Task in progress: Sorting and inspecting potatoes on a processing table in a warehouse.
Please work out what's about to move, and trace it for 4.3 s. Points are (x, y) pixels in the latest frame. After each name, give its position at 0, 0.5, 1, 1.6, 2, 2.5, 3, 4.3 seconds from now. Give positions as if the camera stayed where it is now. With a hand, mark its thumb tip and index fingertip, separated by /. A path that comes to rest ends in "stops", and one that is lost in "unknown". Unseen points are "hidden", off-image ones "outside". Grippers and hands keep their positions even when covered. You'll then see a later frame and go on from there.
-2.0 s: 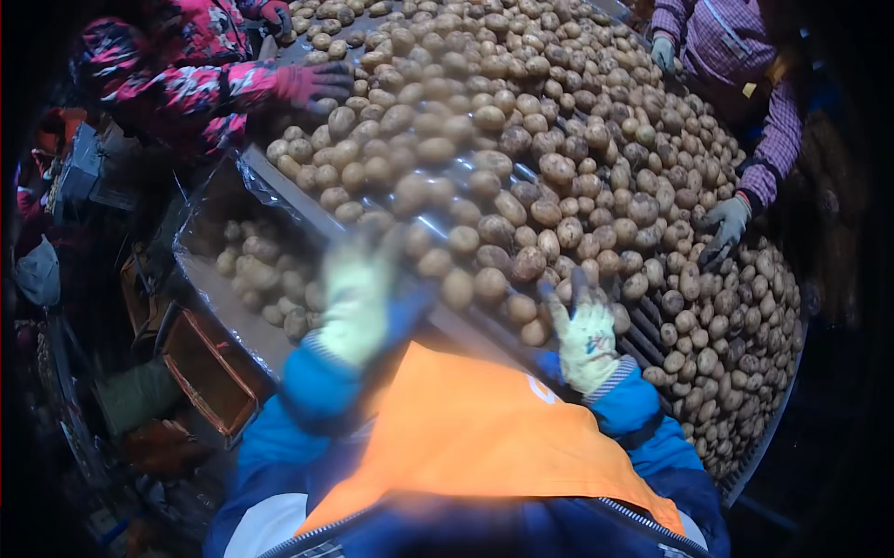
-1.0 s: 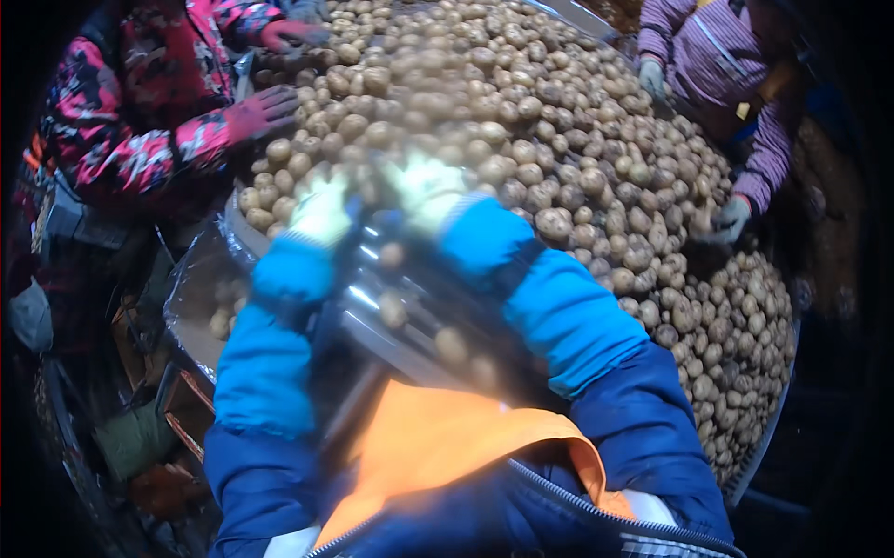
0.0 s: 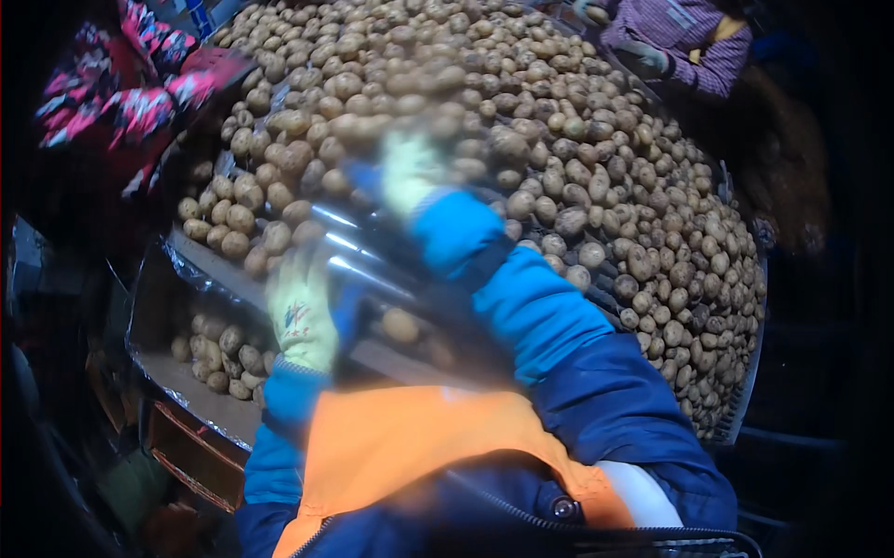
left hand: (353, 283)/(326, 239) (321, 254)/(299, 229) (329, 262)/(307, 234) (336, 267)/(312, 236) (336, 268)/(311, 234) (342, 268)/(317, 235) (336, 265)/(307, 231) (254, 409)/(224, 392)
right hand: (354, 165)/(394, 130) (648, 265)/(634, 253) (708, 316)/(718, 314) (533, 264)/(560, 213) (619, 171)/(643, 159) (581, 186)/(590, 147) (498, 139)/(496, 105) (521, 285)/(534, 228)

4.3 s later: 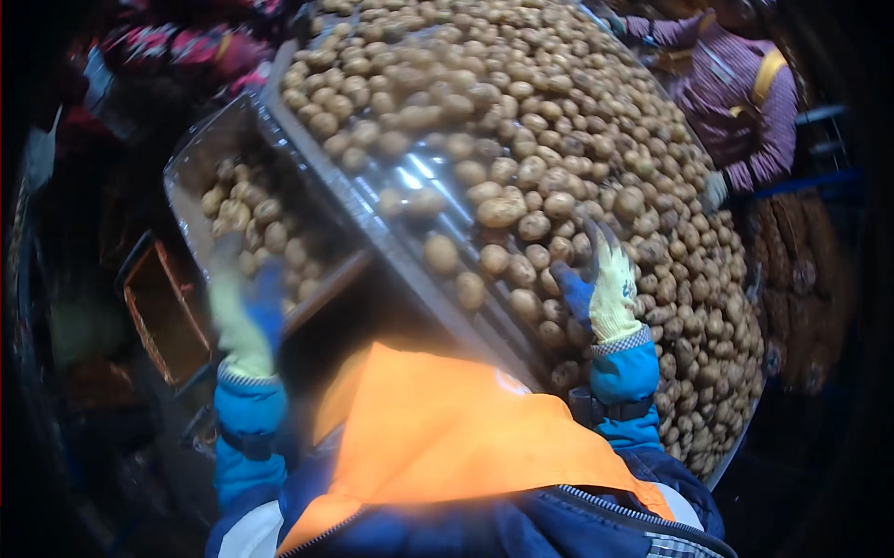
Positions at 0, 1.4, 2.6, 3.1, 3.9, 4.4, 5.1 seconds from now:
large reddish-brown potato: (500, 211) (567, 189) hidden hidden hidden hidden hidden
oval tan potato: hidden hidden hidden hidden hidden (389, 211) (166, 311)
left hand: (264, 267)/(243, 241) (471, 187)/(512, 194) (174, 258)/(179, 264) (484, 313)/(502, 292) (428, 263)/(442, 229) (380, 184)/(398, 166) (144, 296)/(148, 283)
right hand: (560, 270)/(590, 223) (603, 186)/(563, 154) (525, 210)/(521, 197) (537, 333)/(556, 279) (443, 162)/(441, 145) (428, 201)/(439, 138) (457, 217)/(452, 181)

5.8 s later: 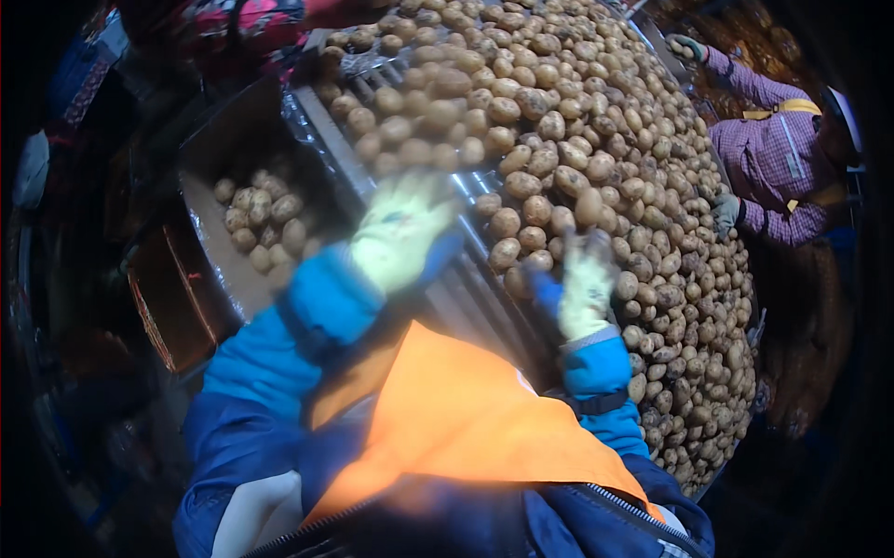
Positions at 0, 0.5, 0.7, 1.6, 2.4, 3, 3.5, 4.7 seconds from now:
round tan potato: hidden hidden hidden hidden (475, 236) (404, 256) hidden hidden
left hand: (453, 242)/(460, 203) (409, 145)/(411, 114) (474, 226)/(492, 179) (486, 255)/(499, 200) (442, 199)/(482, 172) (418, 233)/(432, 214) (382, 190)/(374, 153) (362, 210)/(322, 165)
right hand: (541, 271)/(581, 228) (556, 212)/(573, 182) (529, 204)/(554, 165) (573, 223)/(573, 196) (552, 227)/(559, 191) (545, 261)/(532, 229) (529, 222)/(532, 195) (532, 139)/(560, 106)

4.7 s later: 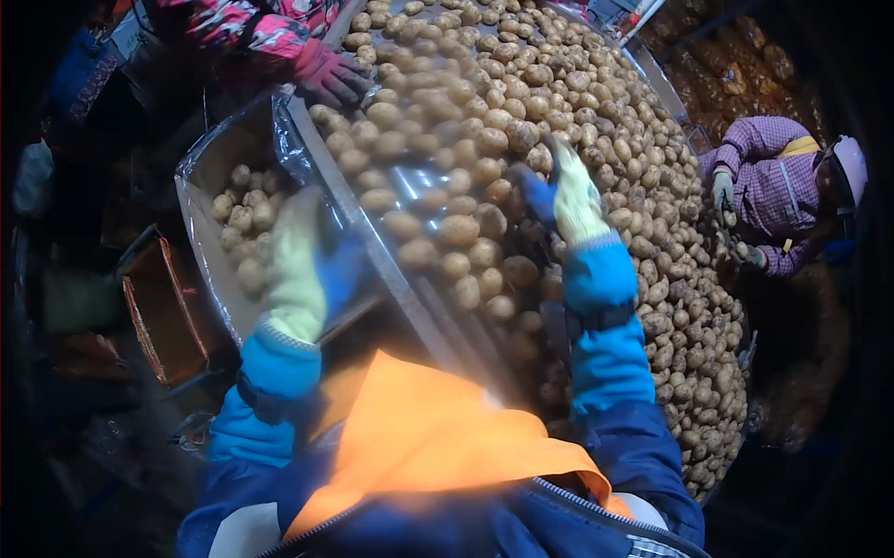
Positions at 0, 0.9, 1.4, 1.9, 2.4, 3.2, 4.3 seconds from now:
left hand: (353, 237)/(316, 192) (428, 206)/(436, 159) (430, 227)/(418, 184) (430, 224)/(417, 184) (436, 213)/(419, 167) (441, 219)/(427, 168) (467, 317)/(492, 279)
right hand: (521, 171)/(549, 138) (454, 233)/(457, 189) (502, 121)/(514, 106) (504, 311)/(533, 254) (439, 258)/(445, 209) (516, 271)/(544, 229) (519, 349)/(531, 316)

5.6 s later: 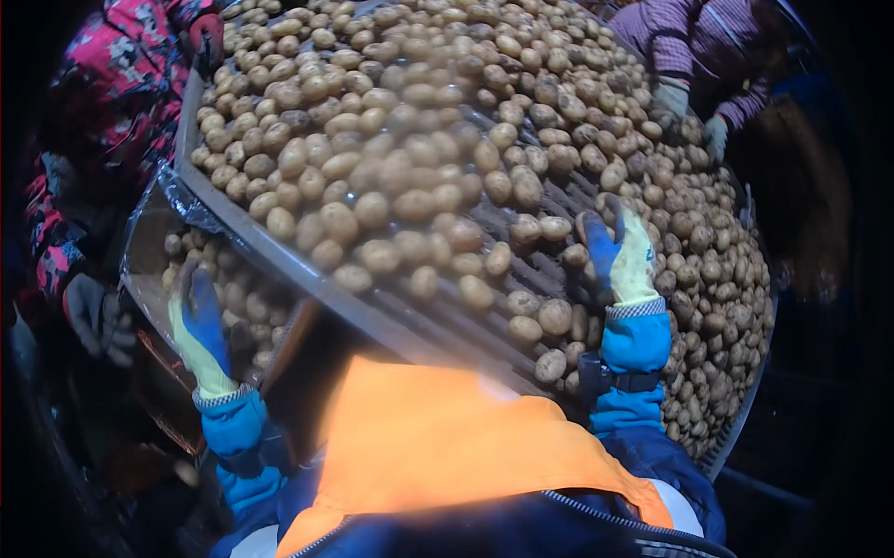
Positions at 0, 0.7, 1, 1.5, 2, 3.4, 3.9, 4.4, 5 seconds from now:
mud-caked potato: hidden (561, 184) (553, 187) (448, 219) (449, 232) (452, 247) (448, 246) (437, 240) (446, 252)
left hand: (197, 274)/(198, 261) (381, 247)/(375, 212) (410, 236)/(412, 204) (478, 247)/(461, 200) (448, 255)/(423, 190) (467, 272)/(451, 229) (429, 277)/(431, 213) (419, 276)/(421, 219) (447, 275)/(450, 209)
right hand: (591, 219)/(610, 198) (569, 193)/(584, 174) (544, 188)/(567, 177) (468, 233)/(465, 209) (458, 234)/(450, 203) (465, 227)/(454, 219) (443, 246)/(447, 218) (420, 267)/(427, 233) (466, 208)/(436, 224)

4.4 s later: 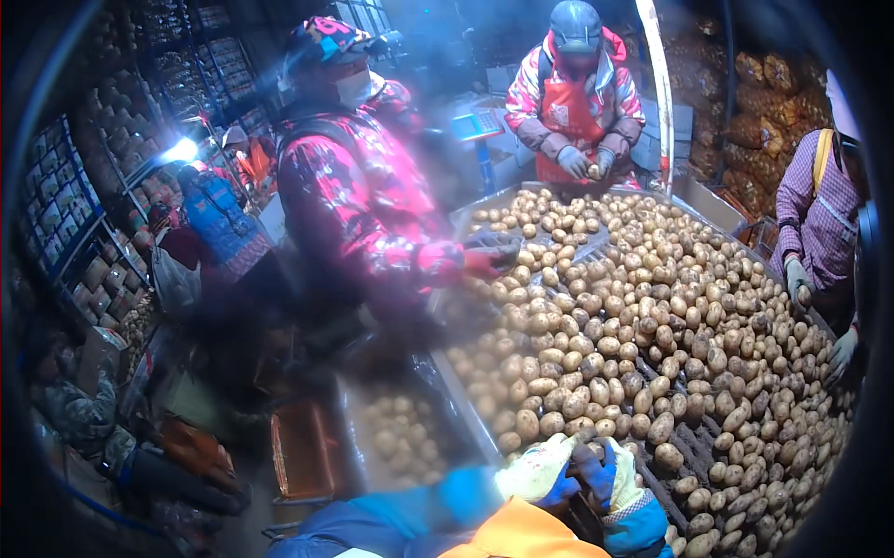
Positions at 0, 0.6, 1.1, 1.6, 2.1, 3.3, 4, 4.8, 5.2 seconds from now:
mud-caked potato: (587, 453) (589, 462) (581, 477) (583, 461) (576, 457) (556, 452) hidden hidden hidden
left hand: (563, 475)/(582, 437) (583, 475)/(602, 433) (568, 476)/(580, 454) (572, 487)/(587, 439) (571, 464)/(587, 433) (535, 435)/(568, 441) (531, 431)/(542, 423) (442, 417)/(437, 390) (548, 481)/(579, 445)
right hand: (568, 464)/(582, 446) (612, 434)/(590, 442) (590, 459)/(576, 457) (584, 465)/(587, 445) (599, 462)/(591, 447) (566, 459)/(577, 435) (639, 433)/(661, 399) (674, 486)/(704, 450) (619, 532)/(644, 488)

